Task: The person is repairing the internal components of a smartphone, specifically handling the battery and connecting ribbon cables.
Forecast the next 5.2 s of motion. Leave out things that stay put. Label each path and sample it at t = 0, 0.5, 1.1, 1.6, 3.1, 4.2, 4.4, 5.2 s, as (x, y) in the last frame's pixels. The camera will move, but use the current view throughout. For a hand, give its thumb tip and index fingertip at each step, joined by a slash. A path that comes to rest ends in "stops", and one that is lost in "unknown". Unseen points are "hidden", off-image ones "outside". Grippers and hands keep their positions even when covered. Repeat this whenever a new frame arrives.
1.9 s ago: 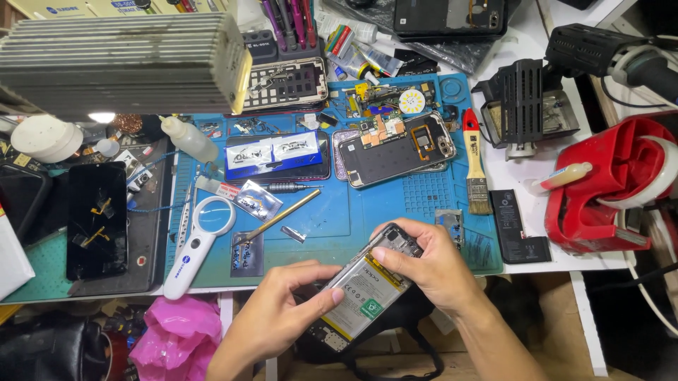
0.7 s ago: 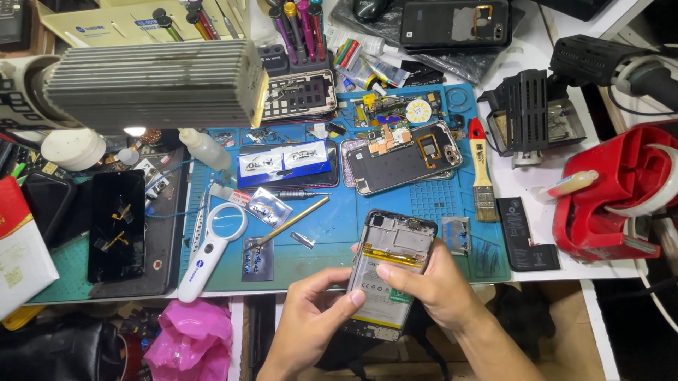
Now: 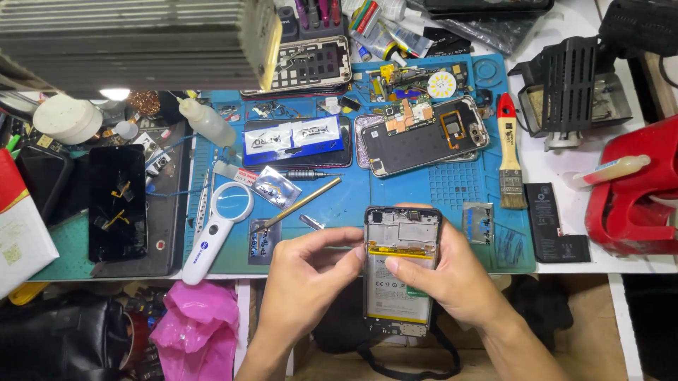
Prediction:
opened smartphone with exposed battery: (402, 272) (399, 272) (405, 246) (359, 285) (370, 283) stops
left hand: (365, 251)/(367, 237) (367, 254)/(367, 251) (393, 265)/(388, 235) (344, 290)/(355, 260) (352, 288)/(363, 263) (350, 287)/(362, 270) (350, 288)/(362, 269) (353, 292)/(362, 272)
right hand: (388, 266)/(392, 216) (385, 269)/(387, 222) (397, 240)/(393, 215) (390, 265)/(372, 255) (391, 254)/(381, 258) (403, 261)/(379, 270) (402, 264)/(377, 271) (388, 266)/(378, 264)

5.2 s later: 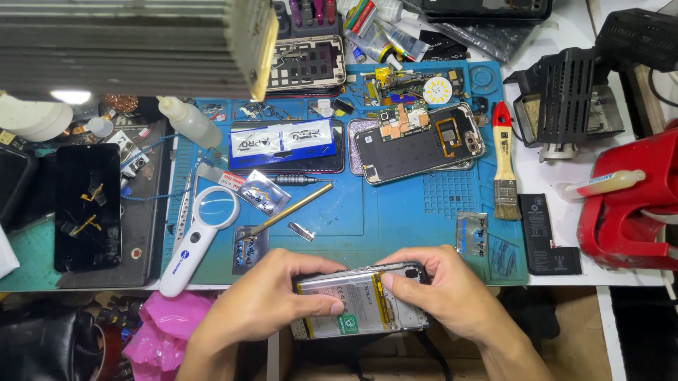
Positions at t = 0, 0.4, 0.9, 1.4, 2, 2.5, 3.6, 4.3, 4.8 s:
opened smartphone with exposed battery: (359, 302) (361, 302) (361, 304) (366, 306) (362, 312) (358, 315) (362, 315) (386, 268) (388, 274)
left hand: (345, 309)/(355, 287) (345, 310)/(355, 284) (346, 313)/(357, 288) (351, 316)/(363, 288) (347, 321)/(357, 294) (345, 325)/(357, 293) (344, 323)/(353, 294) (346, 263)/(336, 220) (357, 245)/(357, 243)
right hand: (382, 279)/(371, 277) (384, 280)/(372, 280) (385, 283)/(373, 282) (389, 280)/(379, 281) (396, 291)/(372, 284) (386, 289)/(368, 282) (422, 265)/(369, 259) (398, 263)/(392, 229) (395, 272)/(386, 237)

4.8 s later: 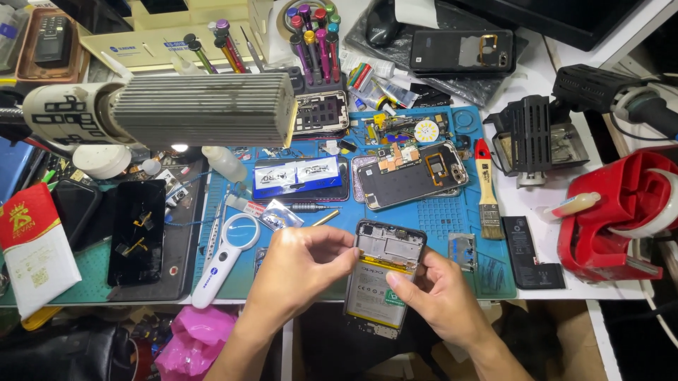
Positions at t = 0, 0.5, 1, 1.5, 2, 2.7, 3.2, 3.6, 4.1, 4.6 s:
opened smartphone with exposed battery: (385, 279) (383, 282) (382, 283) (404, 275) (405, 282) (415, 272) stops
left hand: (357, 253)/(358, 253) (356, 255)/(351, 261) (361, 261)/(359, 231) (395, 294)/(397, 269) (392, 301)/(380, 266) (398, 260)/(400, 241) (399, 257)/(401, 242) (399, 257)/(402, 242) (399, 257)/(402, 239) (397, 260)/(397, 237)
right hand: (390, 279)/(384, 251) (388, 283)/(382, 260) (389, 279)/(383, 249) (401, 258)/(402, 240) (399, 259)/(403, 240) (419, 264)/(418, 242) (419, 260)/(412, 250) (419, 260)/(416, 249) (419, 259)/(413, 248) (422, 249)/(414, 240)

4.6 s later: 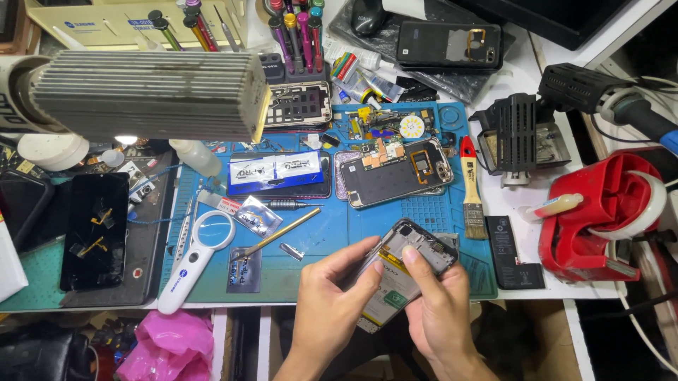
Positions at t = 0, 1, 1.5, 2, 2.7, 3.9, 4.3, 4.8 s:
left hand: (382, 264)/(382, 240) (388, 254)/(388, 251) (389, 255)/(387, 253) (372, 307)/(373, 271) (394, 312)/(392, 281) (378, 270)/(382, 247) (375, 260)/(379, 257) (375, 254)/(377, 266)
right hand: (408, 253)/(399, 242) (410, 257)/(401, 246) (409, 260)/(400, 245) (418, 248)/(407, 248) (412, 270)/(403, 215) (397, 258)/(405, 226) (397, 260)/(415, 228) (395, 261)/(413, 227)

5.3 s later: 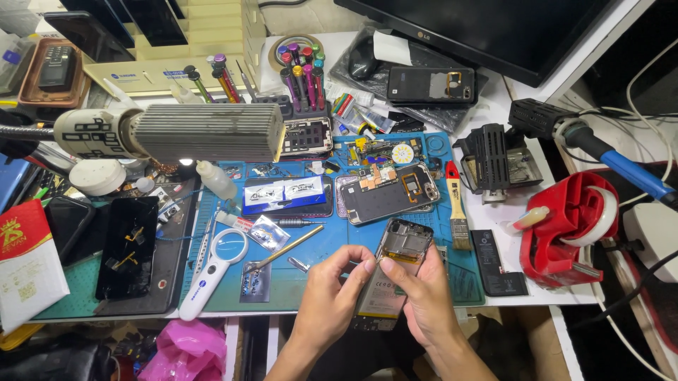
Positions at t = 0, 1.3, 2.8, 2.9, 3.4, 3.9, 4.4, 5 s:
opened smartphone with exposed battery: (392, 274) (400, 271) (396, 276) (395, 276) (395, 276) (396, 272) (393, 276) (387, 294)
left hand: (370, 260)/(375, 270) (378, 263)/(377, 262) (365, 271)/(380, 272) (360, 269)/(380, 272) (357, 271)/(383, 270) (380, 269)/(373, 257) (376, 254)/(378, 257) (377, 262)/(368, 273)
right hand: (384, 261)/(397, 239) (393, 253)/(403, 235) (391, 257)/(396, 236) (390, 258)/(395, 235) (386, 263)/(397, 237) (386, 266)/(403, 235) (383, 271)/(402, 231) (388, 282)/(385, 252)

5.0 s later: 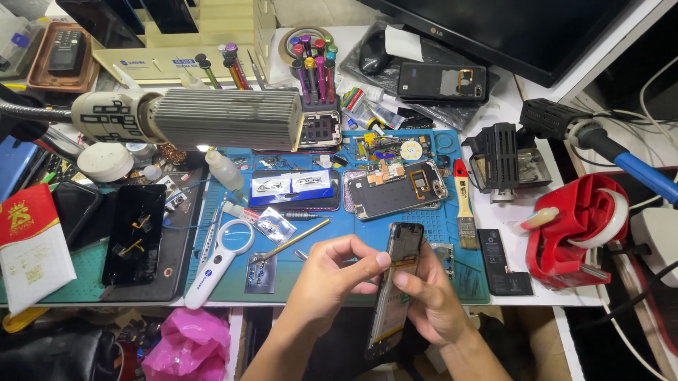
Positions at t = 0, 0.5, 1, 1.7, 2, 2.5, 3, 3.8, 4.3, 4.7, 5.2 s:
opened smartphone with exposed battery: (395, 288) (397, 293) (392, 293) (390, 283) (398, 274) (403, 273) (389, 282) (392, 279) (391, 279) (394, 279) (401, 277)
left hand: (387, 256)/(377, 266) (390, 259)/(385, 265) (384, 278)/(382, 269) (376, 274)/(373, 267) (390, 306)/(381, 283) (400, 310)/(391, 282) (374, 279)/(382, 281) (374, 273)/(371, 260) (371, 272)/(378, 264) (375, 273)/(383, 264) (390, 278)/(396, 270)
right hand: (396, 276)/(393, 246) (401, 273)/(383, 229) (393, 279)/(385, 229) (391, 268)/(387, 228) (405, 270)/(396, 222) (412, 277)/(394, 226) (391, 279)/(400, 224) (392, 275)/(404, 225) (390, 274)/(401, 225) (405, 271)/(402, 229) (403, 266)/(404, 231)

